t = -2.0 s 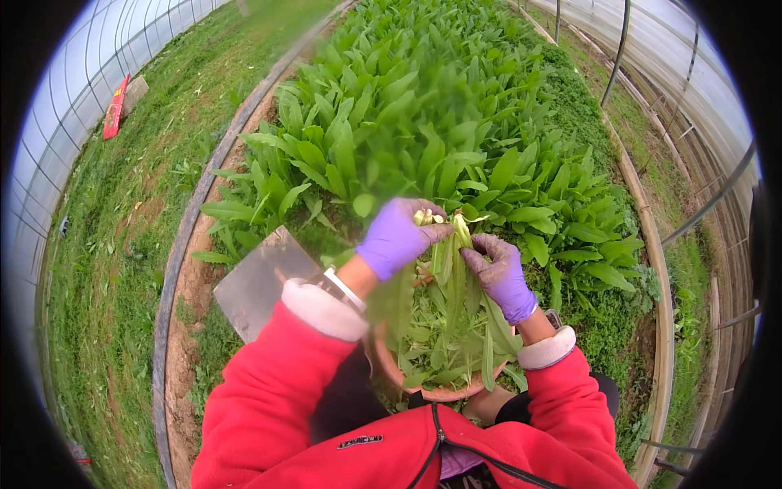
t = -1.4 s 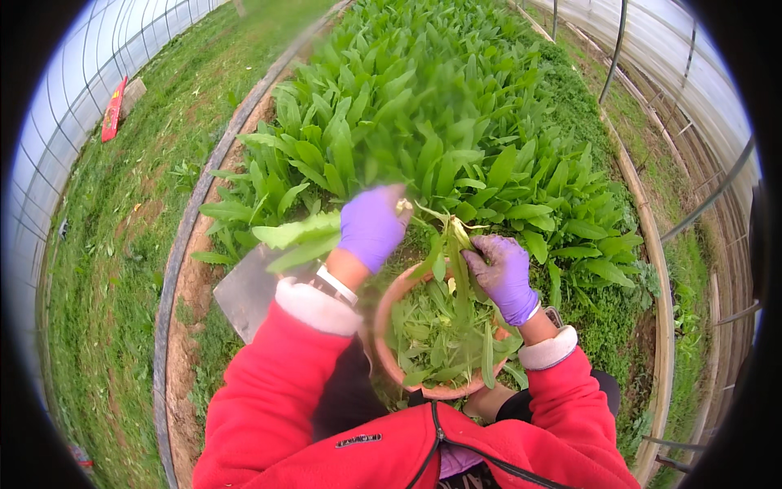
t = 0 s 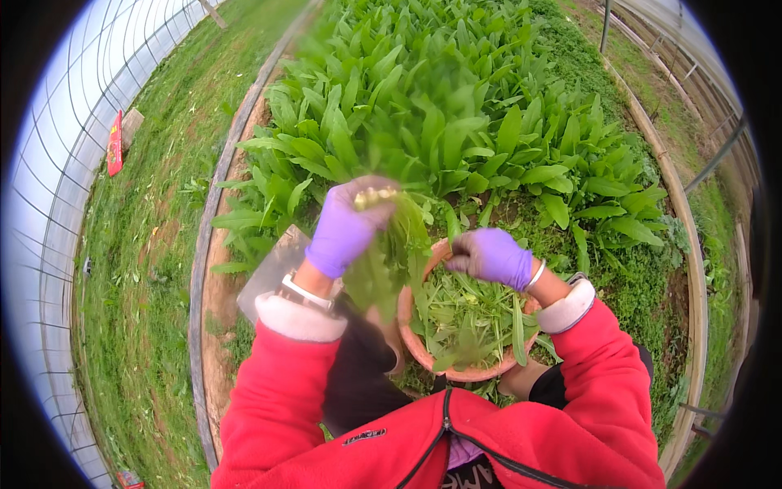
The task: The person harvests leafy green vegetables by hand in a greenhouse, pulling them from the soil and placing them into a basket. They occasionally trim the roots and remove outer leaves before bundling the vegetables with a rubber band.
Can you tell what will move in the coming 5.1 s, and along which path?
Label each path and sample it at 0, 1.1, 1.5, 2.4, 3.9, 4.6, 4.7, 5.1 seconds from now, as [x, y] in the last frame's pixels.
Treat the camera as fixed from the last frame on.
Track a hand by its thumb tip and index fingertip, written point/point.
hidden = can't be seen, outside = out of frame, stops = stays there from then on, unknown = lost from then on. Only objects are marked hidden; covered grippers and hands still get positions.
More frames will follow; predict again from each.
bunch of leafy greens: [376, 238] [392, 246] [368, 260] [322, 199] [321, 260] [331, 255] [331, 256] [350, 260]
leafy green plant: [413, 232] [423, 258] hidden hidden hidden hidden hidden hidden
leafy green plant: hidden hidden hidden [450, 175] [426, 205] [429, 208] [429, 208] [375, 217]
left hand: [395, 206]/[398, 188] [400, 205]/[393, 181] [378, 245]/[379, 216] [332, 227]/[329, 219] [413, 238]/[407, 216] [410, 239]/[407, 216] [406, 239]/[404, 216] [360, 223]/[364, 202]
right hand: [449, 272]/[457, 259] [406, 231]/[393, 213] [388, 245]/[371, 240] [424, 208]/[424, 204] [449, 167]/[435, 146] [472, 196]/[466, 187] [466, 195]/[462, 187] [490, 227]/[482, 231]

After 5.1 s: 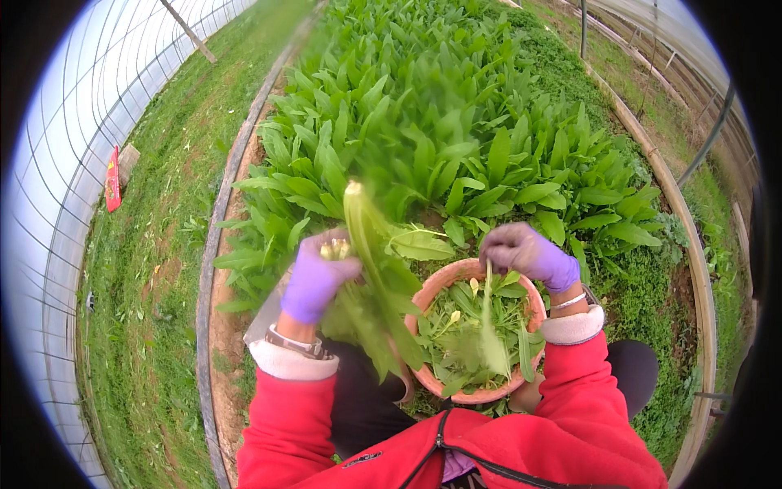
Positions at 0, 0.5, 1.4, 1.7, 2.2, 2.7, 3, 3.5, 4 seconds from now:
bunch of leafy greens: [352, 300] [373, 292] [331, 280] [303, 251] [301, 274] [295, 270] [291, 283] [303, 313] [357, 268]
leafy green plant: [373, 257] [427, 248] hidden hidden hidden hidden hidden hidden hidden
leafy green plant: hidden hidden hidden hidden [414, 232] [420, 229] [426, 253] [394, 209] [434, 196]
left hand: [359, 264]/[361, 242] [393, 254]/[385, 226] [333, 275]/[326, 246] [298, 287]/[280, 271] [295, 321]/[300, 309] [303, 311]/[303, 296] [294, 320]/[292, 305] [384, 293]/[376, 250] [453, 234]/[444, 202]
right hand: [486, 256]/[478, 260] [425, 233]/[419, 200] [378, 282]/[365, 253] [420, 277]/[420, 274] [393, 256]/[395, 254] [398, 242]/[407, 242] [397, 250]/[397, 247] [426, 190]/[424, 169] [495, 192]/[492, 183]

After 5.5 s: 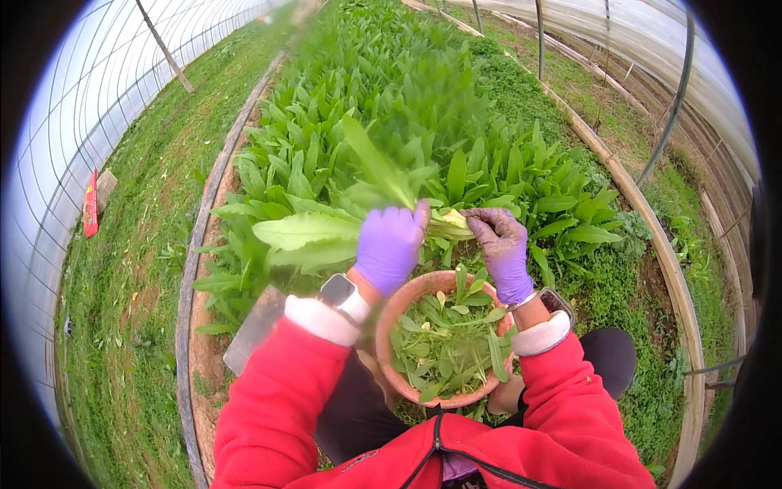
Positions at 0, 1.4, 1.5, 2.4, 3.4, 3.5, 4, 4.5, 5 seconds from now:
bunch of leafy greens: [330, 242] [411, 281] [412, 279] [398, 254] [333, 235] [328, 228] [325, 234] [326, 250] [341, 289]
leafy green plant: [422, 220] [437, 252] hidden hidden hidden hidden hidden hidden hidden
leafy green plant: hidden hidden hidden hidden hidden hidden [450, 246] [423, 264] [390, 225]
left hand: [414, 230]/[426, 199] [420, 229]/[419, 209] [420, 227]/[418, 208] [417, 260]/[413, 211] [385, 272]/[397, 231] [383, 262]/[391, 228] [386, 260]/[392, 227] [391, 275]/[399, 242] [406, 285]/[392, 231]
right hand: [471, 220]/[470, 207] [430, 232]/[429, 204] [426, 234]/[426, 204] [385, 280]/[421, 206] [413, 265]/[412, 263] [409, 259]/[409, 257] [426, 258]/[428, 254] [415, 236]/[411, 244] [417, 206]/[411, 185]

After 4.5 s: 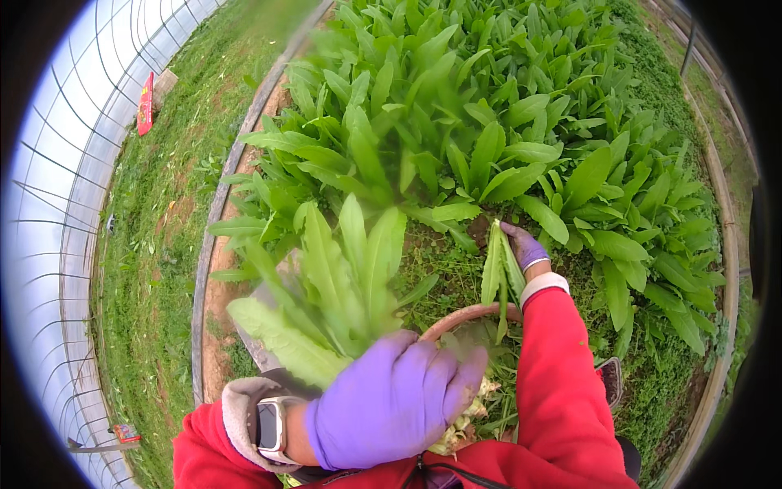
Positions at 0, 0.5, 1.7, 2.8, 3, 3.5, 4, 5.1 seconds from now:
bunch of leafy greens: [346, 315] [363, 357] [445, 362] [403, 383] [405, 372] [399, 371] [426, 361] [391, 275]
leafy green plant: [499, 263] [474, 277] [512, 318] [486, 370] [484, 353] [477, 341] [508, 369] hidden
left hand: [438, 390]/[475, 350] [459, 382]/[474, 300] [464, 337]/[487, 273] [422, 359]/[473, 305] [427, 344]/[470, 283] [417, 346]/[452, 292] [433, 340]/[471, 264] [402, 274]/[388, 205]
right hand: [501, 224]/[493, 230] [533, 268]/[536, 215] [576, 288]/[563, 273] [528, 322]/[540, 282] [521, 329]/[538, 289] [517, 328]/[525, 303] [526, 331]/[527, 286] [444, 280]/[459, 273]

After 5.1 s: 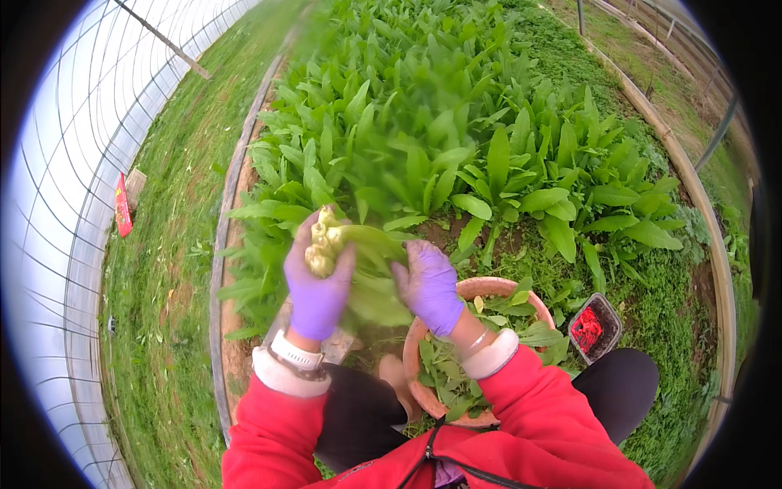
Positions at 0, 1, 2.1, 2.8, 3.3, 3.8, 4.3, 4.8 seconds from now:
bunch of leafy greens: [354, 263] [310, 248] [398, 325] [347, 286] [381, 278] [370, 266] [399, 308] [377, 302]
leafy green plant: hidden [472, 221] [408, 243] [433, 242] [427, 239] [421, 231] [431, 267] hidden
left hand: [353, 248]/[334, 210] [363, 297]/[347, 242] [407, 295]/[385, 245] [408, 274]/[394, 232] [397, 270]/[390, 229] [395, 269]/[386, 225] [406, 286]/[399, 238] [386, 286]/[361, 225]
right hand: [399, 265]/[410, 258] [420, 229]/[424, 227] [418, 233]/[407, 208] [532, 219]/[510, 217] [463, 241]/[464, 214] [446, 247]/[453, 209] [429, 249]/[421, 218] [389, 256]/[377, 218]

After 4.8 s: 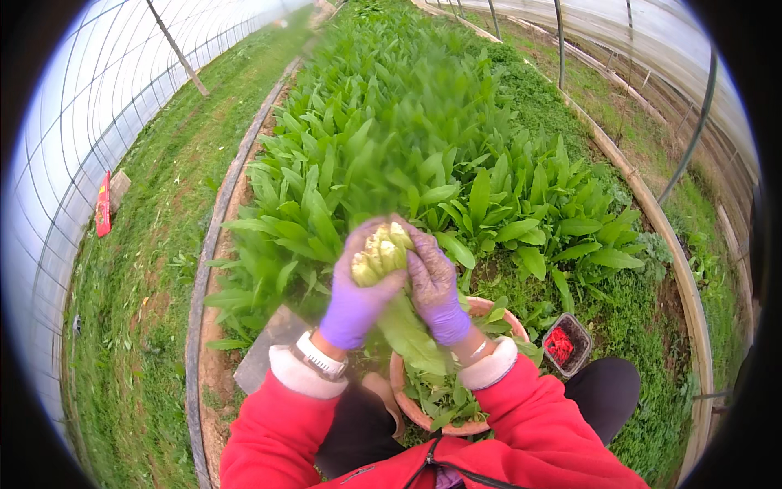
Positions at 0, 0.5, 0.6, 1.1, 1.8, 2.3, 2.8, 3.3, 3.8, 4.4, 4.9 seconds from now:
bunch of leafy greens: [393, 287] [371, 284] [361, 275] [361, 247] [364, 246] [368, 247] [362, 261] [358, 284] [418, 333] [369, 273] [362, 275]
leafy green plant: [503, 222] [503, 222] [503, 222] [503, 222] [506, 234] [494, 249] [480, 267] [485, 265] [456, 214] [400, 219] [398, 214]
left hand: [404, 272]/[385, 224] [365, 280]/[349, 241] [357, 284]/[343, 241] [376, 280]/[360, 241] [381, 277]/[371, 239] [385, 280]/[380, 242] [381, 293]/[378, 256] [373, 301]/[368, 263] [424, 314]/[416, 260] [423, 266]/[395, 224] [408, 265]/[393, 223]
right hand: [405, 250]/[397, 220] [417, 269]/[408, 270] [441, 281]/[441, 284] [467, 270]/[472, 274] [467, 257]/[472, 259] [450, 273]/[455, 273] [469, 261]/[474, 260] [471, 240]/[469, 231] [476, 192]/[466, 170] [456, 186]/[454, 177] [470, 158]/[461, 154]

